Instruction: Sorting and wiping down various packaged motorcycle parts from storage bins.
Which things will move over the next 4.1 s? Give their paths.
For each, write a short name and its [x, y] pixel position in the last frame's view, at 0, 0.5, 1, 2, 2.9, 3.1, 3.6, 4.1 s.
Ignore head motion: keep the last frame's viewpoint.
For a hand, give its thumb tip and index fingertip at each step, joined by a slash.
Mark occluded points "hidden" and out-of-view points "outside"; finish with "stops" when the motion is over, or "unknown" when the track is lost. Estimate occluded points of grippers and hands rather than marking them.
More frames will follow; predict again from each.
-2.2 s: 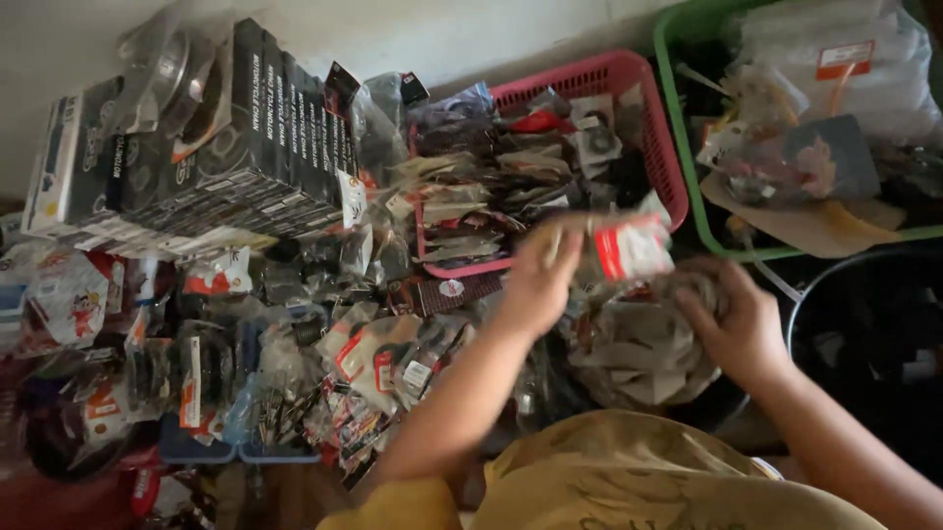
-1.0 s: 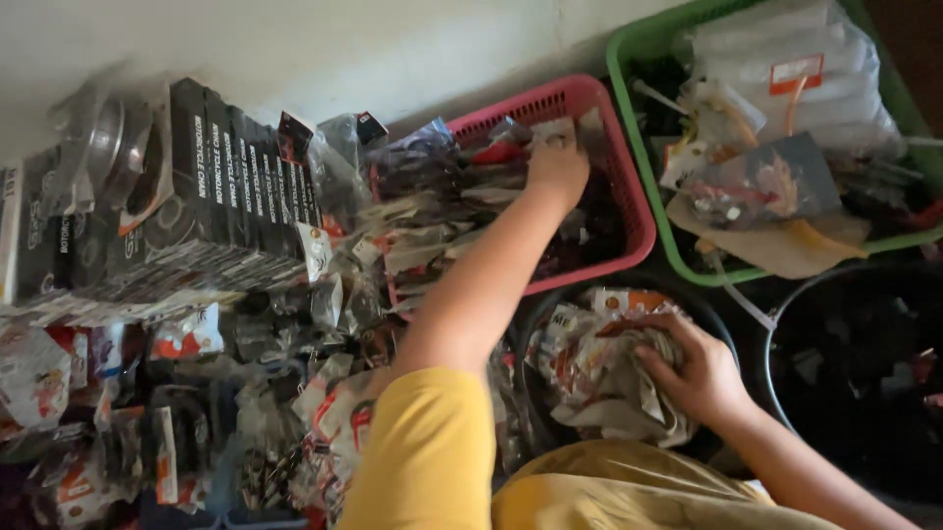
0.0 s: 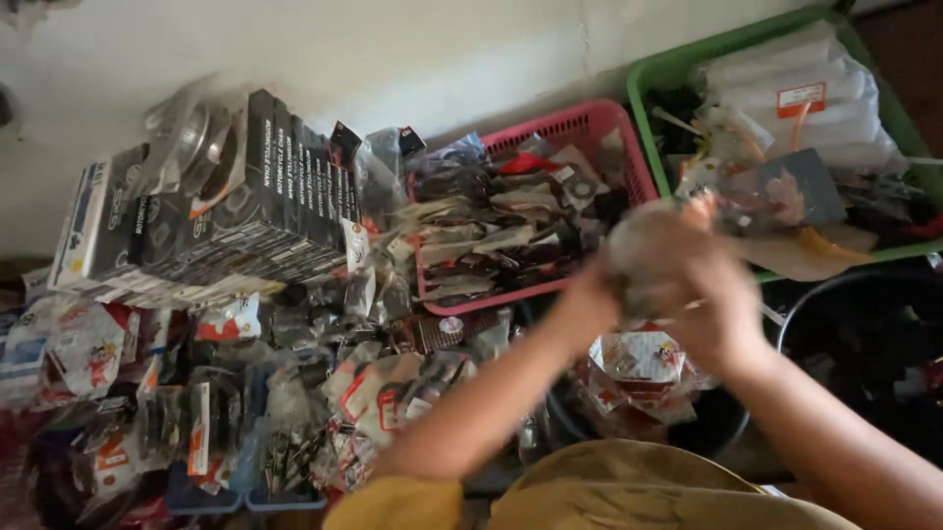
grey-beige wiping rag: [656, 262] [704, 319] [685, 342] [659, 375] [661, 382] [662, 379] [656, 385] [652, 383]
orange and white seal packet: [610, 212] [626, 319] [605, 312] [576, 240] [510, 228] [509, 218] stops
orange and white seal packet: [578, 183] [578, 183] [578, 183] [578, 183] [578, 183] [578, 183] [572, 165] [597, 126]
left hand: [629, 270]/[635, 241] [591, 362]/[606, 334] [579, 336]/[614, 292] [557, 243]/[593, 232] [488, 218]/[478, 213] [475, 213]/[470, 215] [599, 180]/[584, 164] [580, 125]/[572, 117]
right hand: [676, 282]/[667, 245] [753, 263]/[697, 260] [637, 400]/[629, 386] [693, 357]/[669, 314] [699, 371]/[668, 321] [691, 371]/[669, 318] [688, 370]/[674, 324] [682, 366]/[662, 320]

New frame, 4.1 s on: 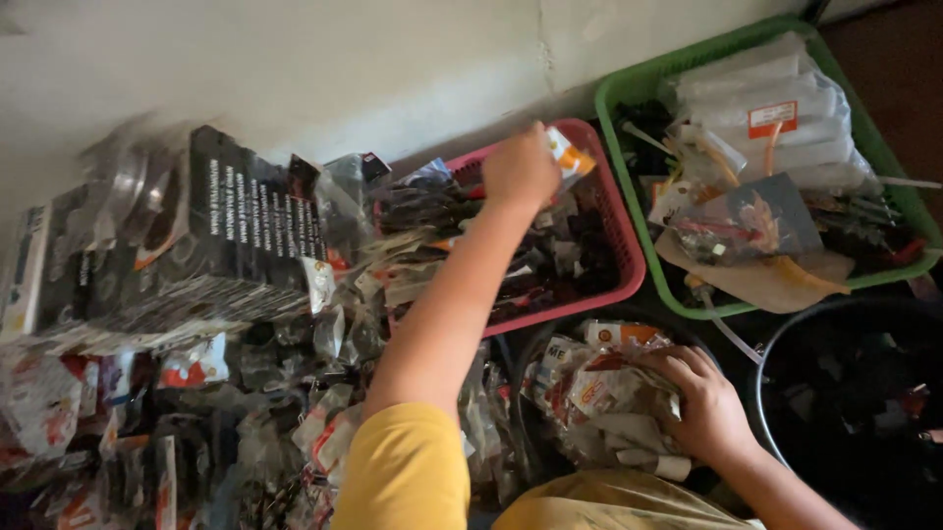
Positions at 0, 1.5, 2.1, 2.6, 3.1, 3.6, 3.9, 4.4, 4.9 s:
grey-beige wiping rag: [634, 423] [652, 468] [620, 500] [666, 421] [654, 419] [675, 412] [674, 406] [673, 405] [660, 398]
orange and white seal packet: [564, 156] [597, 380] [574, 361] [618, 388] [607, 327] [496, 150] [469, 169] hidden hidden
clear seal packet with red-bordered label: hidden [543, 198] [543, 198] [543, 198] [543, 198] [543, 198] [543, 198] [553, 181] [575, 158]
left hand: [547, 156]/[538, 149] [582, 443]/[593, 402] [537, 401]/[565, 350] [578, 406]/[600, 381] [566, 327]/[586, 321] [477, 160]/[490, 147] [450, 168]/[448, 175] [573, 190]/[569, 195] [566, 159]/[558, 159]
right hand: [663, 403]/[640, 356] [653, 390]/[647, 352] [623, 501]/[605, 457] [720, 333]/[683, 324] [654, 377]/[676, 354] [675, 362]/[684, 352] [673, 361]/[680, 347] [679, 376]/[685, 333] [695, 415]/[677, 323]

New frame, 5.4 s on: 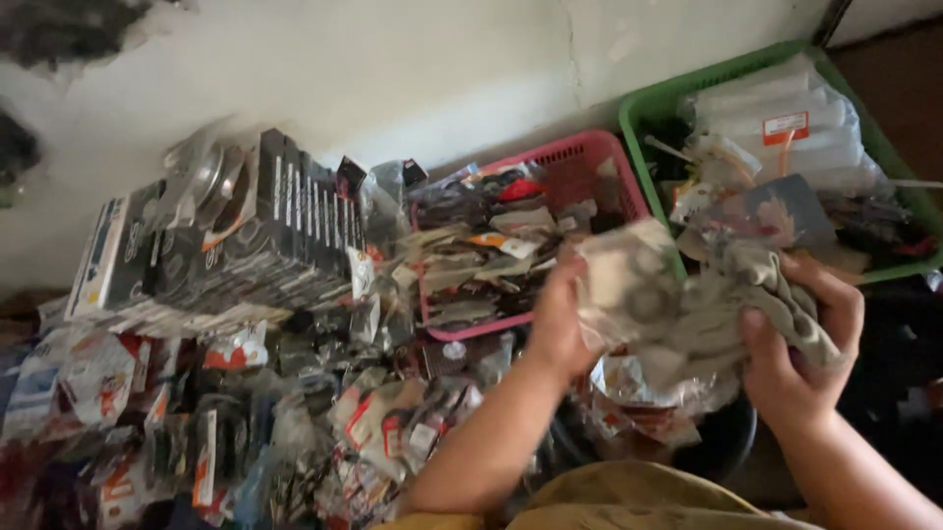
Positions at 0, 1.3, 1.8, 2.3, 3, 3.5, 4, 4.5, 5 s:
grey-beige wiping rag: [729, 317] [657, 401] [641, 424] [645, 398] [642, 405] [646, 392] [647, 384] [672, 359] [660, 363]
clear seal packet with red-bordered label: [628, 280] [605, 349] [603, 326] [606, 313] [552, 165] [524, 179] stops
clear seal packet with red-bordered label: hidden hidden hidden hidden hidden hidden [621, 164] [614, 208] [618, 337]
left hand: [583, 262]/[612, 242] [594, 365]/[602, 315] [567, 329]/[586, 317] [560, 319]/[621, 320] [535, 176]/[543, 150] [529, 209]/[523, 201] [630, 182]/[618, 172] [601, 230]/[610, 209] [594, 384]/[616, 334]
right hand: [745, 320]/[775, 280] [650, 372]/[661, 335] [653, 450]/[611, 413] [610, 419]/[584, 377] [678, 404]/[652, 359] [693, 396]/[656, 347] [672, 384]/[667, 325] [710, 324]/[716, 289] [659, 376]/[634, 327]

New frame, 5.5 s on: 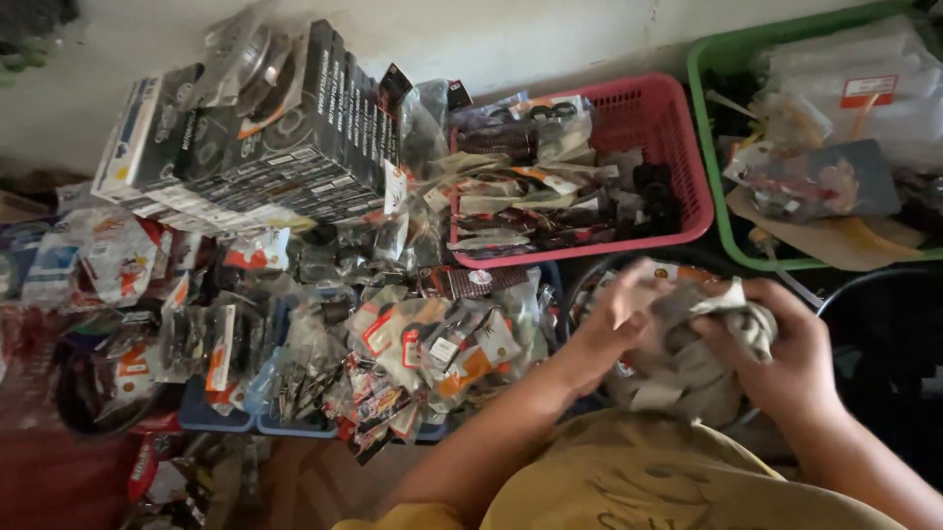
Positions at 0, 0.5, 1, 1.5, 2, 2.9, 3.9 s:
grey-beige wiping rag: [700, 353] [756, 326] [703, 293] [694, 286] [710, 277] [700, 282] [683, 286]
clear seal packet with red-bordered label: [656, 302] [674, 287] [638, 229] [589, 179] [564, 173] stops
red and silver packet of black rings: hidden hidden hidden hidden [634, 156] [616, 143] [624, 86]
left hand: [642, 314]/[649, 263] [626, 274]/[655, 260] [637, 230]/[630, 239] [577, 187]/[592, 175] [531, 167]/[530, 168] [635, 162]/[633, 151] [620, 84]/[599, 72]
right hand: [703, 334]/[715, 300] [773, 287]/[813, 264] [630, 366]/[629, 337] [662, 339]/[659, 315] [665, 345]/[663, 303] [664, 350]/[658, 299] [667, 348]/[671, 280]

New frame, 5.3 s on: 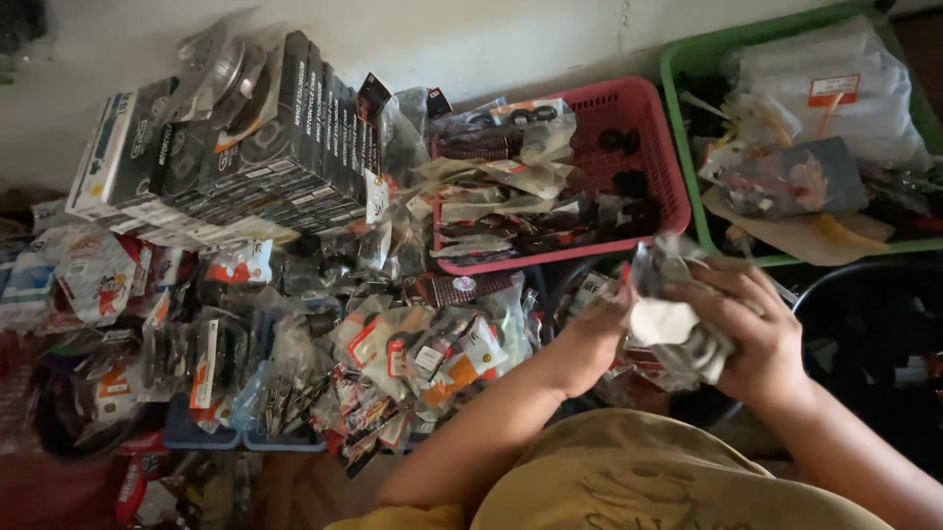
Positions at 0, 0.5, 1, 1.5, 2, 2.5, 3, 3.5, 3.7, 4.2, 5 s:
grey-beige wiping rag: [681, 317] [727, 278] [672, 267] [637, 302] [639, 293] [645, 298] [651, 288] [665, 273] [666, 307] [726, 308] [681, 292]
red and silver packet of black rings: [637, 283] [632, 244] [619, 267] [583, 91] [532, 103] [525, 110] stops
red and black foil parts packet: hidden hidden hidden [619, 205] [619, 205] [616, 216] [626, 123] [631, 215] [633, 266] [644, 309] [607, 279]
left hand: [620, 290]/[651, 274] [599, 281]/[604, 260] [623, 278]/[632, 263] [571, 107]/[579, 79] [521, 122]/[523, 123] [613, 202]/[608, 203] [623, 148]/[618, 128] [642, 281]/[648, 250] [605, 283]/[633, 278] [615, 305]/[620, 296] [566, 267]/[599, 270]
right hand: [669, 335]/[674, 286] [713, 284]/[721, 271] [637, 351]/[623, 311] [673, 359]/[649, 309] [665, 354]/[643, 299] [657, 357]/[640, 301] [644, 326]/[644, 299] [638, 334]/[639, 258] [657, 336]/[662, 273] [702, 314]/[703, 268] [687, 314]/[646, 269]

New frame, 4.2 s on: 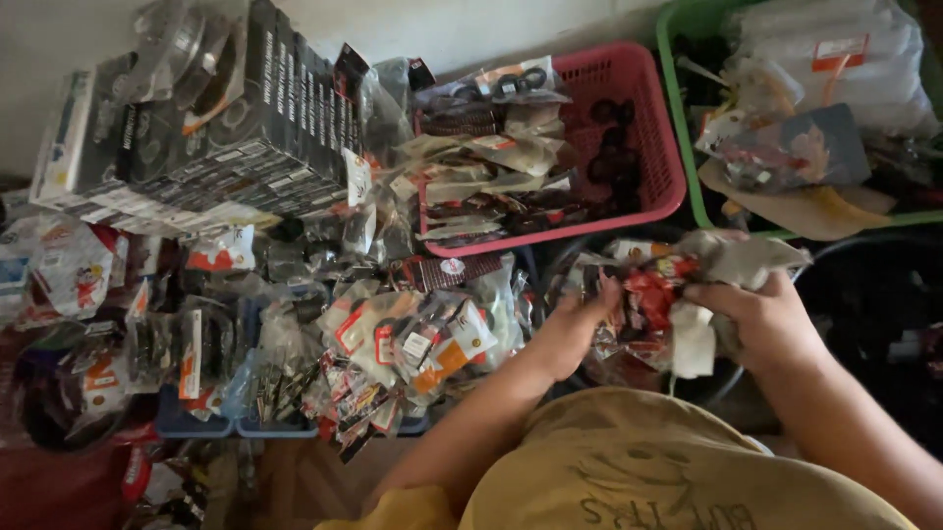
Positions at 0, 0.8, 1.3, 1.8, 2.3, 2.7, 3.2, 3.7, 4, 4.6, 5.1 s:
grey-beige wiping rag: [725, 287] [679, 273] [689, 294] [685, 310] [693, 319] [691, 317] [665, 302] [655, 300] [660, 297] [667, 306] [667, 309]
red and black foil parts packet: [641, 290] [603, 260] [627, 271] [620, 173] [626, 52] [610, 39] hidden hidden hidden hidden hidden
dark maroon packet with round sticker: [446, 271] [446, 271] [446, 271] [446, 271] [446, 271] [446, 271] [446, 271] [446, 271] [446, 271] [448, 267] [416, 275]
left hand: [611, 286]/[616, 276] [560, 248]/[594, 250] [605, 271]/[606, 277] [597, 162]/[592, 161] [609, 47]/[617, 42] [611, 43]/[599, 34] [442, 195]/[436, 181] [437, 335]/[412, 297] [414, 284]/[410, 271] [457, 276]/[439, 259] [418, 290]/[404, 294]
right hand: [700, 294]/[702, 245] [685, 295]/[643, 249] [683, 312]/[668, 257] [686, 344]/[664, 292] [687, 340]/[669, 289] [684, 337]/[666, 289] [668, 318]/[653, 275] [661, 317]/[650, 274] [658, 312]/[653, 273] [674, 322]/[663, 276] [672, 323]/[665, 279]

